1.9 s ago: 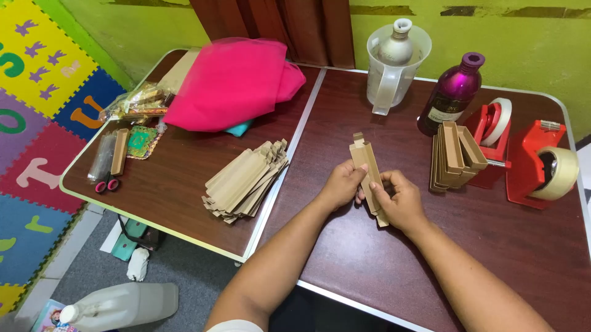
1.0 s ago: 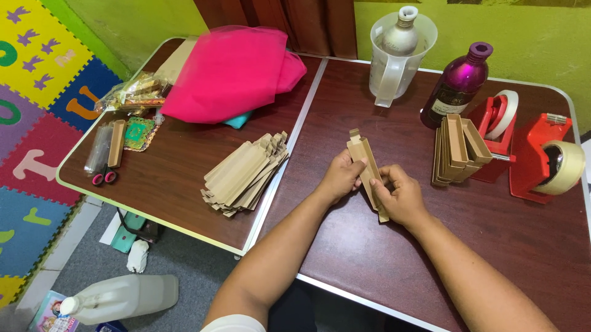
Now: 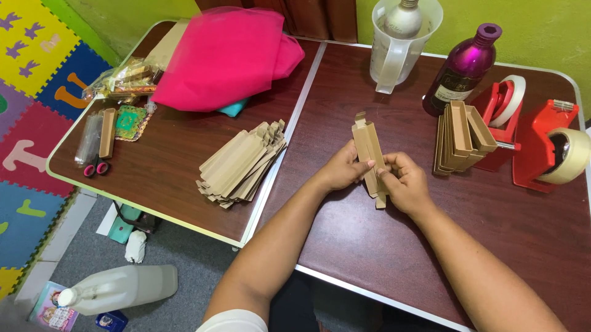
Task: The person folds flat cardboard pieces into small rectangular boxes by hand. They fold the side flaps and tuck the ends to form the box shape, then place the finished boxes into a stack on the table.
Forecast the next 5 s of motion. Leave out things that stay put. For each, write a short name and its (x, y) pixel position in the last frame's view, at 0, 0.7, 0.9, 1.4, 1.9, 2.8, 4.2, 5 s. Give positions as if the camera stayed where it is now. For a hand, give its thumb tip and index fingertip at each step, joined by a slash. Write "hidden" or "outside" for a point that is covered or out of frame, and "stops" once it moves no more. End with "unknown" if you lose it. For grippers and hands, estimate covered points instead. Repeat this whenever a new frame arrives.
small brown cardboard box: (370, 160) (366, 159) (366, 159) (365, 158) (363, 158) (361, 155) stops
left hand: (373, 162)/(370, 150) (359, 143)/(361, 144) (358, 143)/(361, 143) (354, 137)/(358, 139) (358, 145)/(360, 140) (360, 150)/(359, 139) (365, 160)/(366, 140) (353, 131)/(360, 133)
right hand: (381, 170)/(378, 161) (375, 173)/(375, 155) (374, 173)/(375, 155) (374, 170)/(373, 151) (371, 171)/(370, 153) (371, 176)/(368, 155) (366, 178)/(367, 154) (372, 175)/(368, 156)

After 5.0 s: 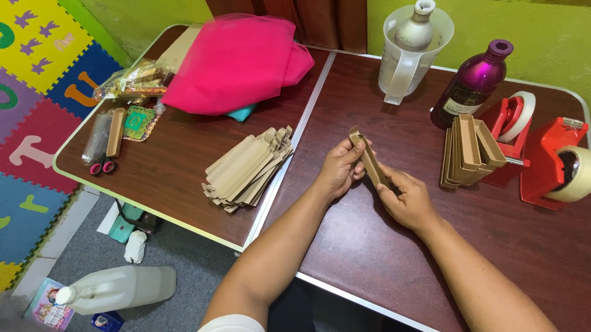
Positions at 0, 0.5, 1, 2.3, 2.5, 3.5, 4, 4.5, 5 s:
small brown cardboard box: (369, 161) (366, 153) (357, 141) (365, 137) (360, 134) (371, 140) (374, 139) stops
left hand: (362, 140)/(369, 143) (366, 145)/(368, 139) (362, 141)/(365, 137) (370, 146)/(375, 144) (364, 142)/(371, 139) (376, 154)/(381, 152) (377, 152)/(380, 151) stops
right hand: (379, 185)/(375, 166) (378, 185)/(378, 165) (374, 190)/(379, 160) (373, 194)/(376, 174) (376, 192)/(381, 173) (387, 176)/(387, 175) (386, 177)/(386, 176) (385, 176)/(383, 176) (380, 178)/(378, 178)

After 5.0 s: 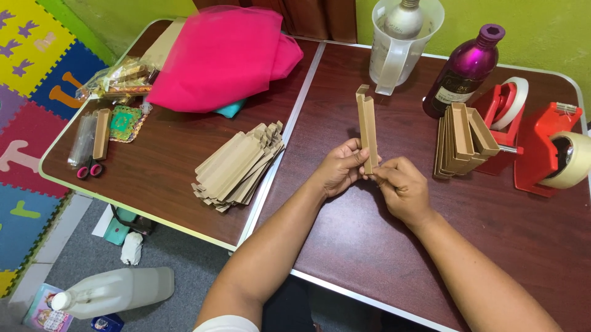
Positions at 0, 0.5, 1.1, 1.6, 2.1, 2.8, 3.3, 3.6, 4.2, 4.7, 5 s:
small brown cardboard box: (368, 132) (369, 135) (359, 157) (376, 178) (378, 179) (379, 185) (381, 187) (380, 191) stops
left hand: (368, 149)/(369, 148) (372, 152)/(370, 151) (357, 136)/(358, 136) (382, 161)/(386, 150) (381, 165)/(378, 143) (382, 169)/(382, 149) (383, 171)/(383, 152) (384, 174)/(386, 156) (384, 175)/(380, 151) (382, 172)/(384, 154) (383, 173)/(384, 155)
right hand: (373, 172)/(370, 172) (372, 176)/(374, 178) (361, 192)/(368, 182) (385, 166)/(392, 147) (386, 167)/(395, 143) (383, 169)/(387, 148) (390, 162)/(400, 139) (386, 165)/(389, 144) (390, 165)/(390, 151) (389, 165)/(390, 158) (389, 169)/(388, 163)

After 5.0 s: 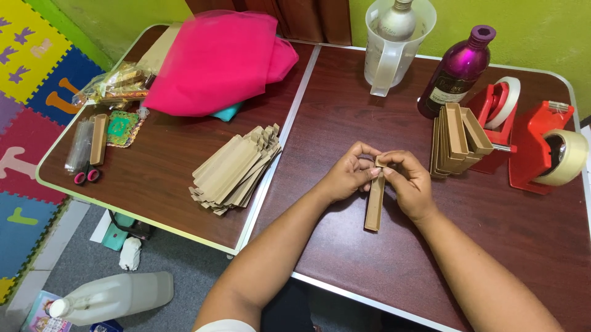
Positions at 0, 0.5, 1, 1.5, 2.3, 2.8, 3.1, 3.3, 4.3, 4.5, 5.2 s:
small brown cardboard box: (376, 194) (377, 196) (377, 198) (374, 175) (368, 165) (367, 165) (372, 163) (373, 164) (383, 188) stops
left hand: (379, 171)/(380, 154) (381, 175)/(381, 155) (382, 178)/(384, 159) (369, 157)/(364, 139) (351, 146)/(352, 141) (351, 146)/(354, 141) (349, 138)/(359, 133) (353, 139)/(360, 135) (370, 152)/(371, 149) stops
right hand: (384, 168)/(383, 162) (386, 166)/(389, 160) (386, 164)/(389, 159) (370, 174)/(377, 152) (367, 186)/(367, 152) (365, 185)/(364, 152) (366, 182)/(367, 144) (368, 183)/(368, 145) (379, 167)/(380, 151) stops

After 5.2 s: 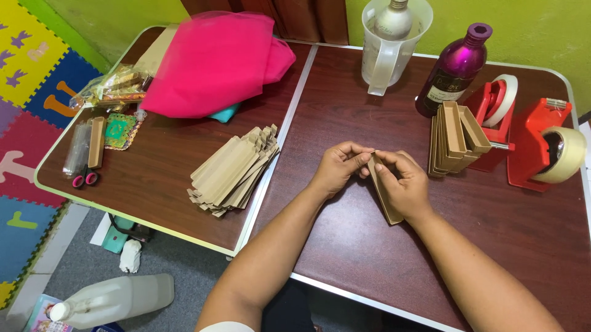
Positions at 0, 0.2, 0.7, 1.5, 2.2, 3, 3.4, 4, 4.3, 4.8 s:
small brown cardboard box: (384, 189) (383, 189) (384, 189) (387, 193) (383, 192) (361, 152) (359, 148) (360, 144) stops
left hand: (370, 155)/(372, 148) (369, 153)/(372, 149) (370, 155)/(372, 149) (371, 160)/(372, 157) (368, 156)/(368, 147) (330, 129)/(333, 127) (326, 127)/(329, 125) (325, 125)/(330, 123) (324, 125)/(337, 119) (331, 127)/(337, 120)
right hand: (377, 165)/(375, 154) (376, 165)/(375, 153) (378, 165)/(376, 155) (378, 167)/(374, 161) (374, 168)/(371, 155) (369, 169)/(376, 151) (378, 164)/(383, 149) (387, 156)/(393, 150) (393, 150)/(394, 149) (395, 149)/(397, 151)

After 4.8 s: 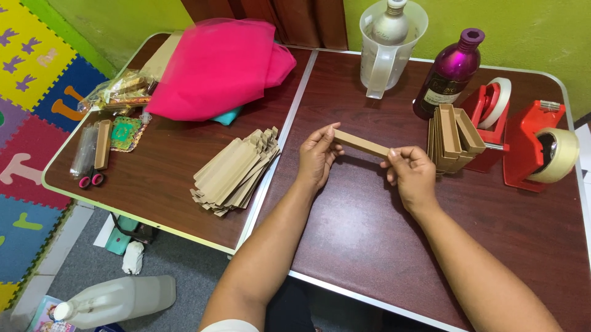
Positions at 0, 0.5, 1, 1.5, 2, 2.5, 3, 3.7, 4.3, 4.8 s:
small brown cardboard box: (362, 145) (359, 150) (362, 149) (363, 146) (377, 142) (503, 114) (487, 131) (472, 129) stops
left hand: (330, 129)/(336, 122) (326, 131)/(332, 126) (330, 130)/(333, 130) (330, 131)/(333, 129) (333, 130)/(335, 127) (337, 135)/(337, 130) stops
right hand: (393, 150)/(394, 152) (381, 162)/(380, 157) (390, 160)/(387, 154) (393, 156)/(390, 147) (401, 159)/(405, 148) (519, 139)/(525, 143) (496, 142)/(499, 147) (470, 144)/(481, 144) (462, 146)/(474, 139) (472, 142)/(474, 136)

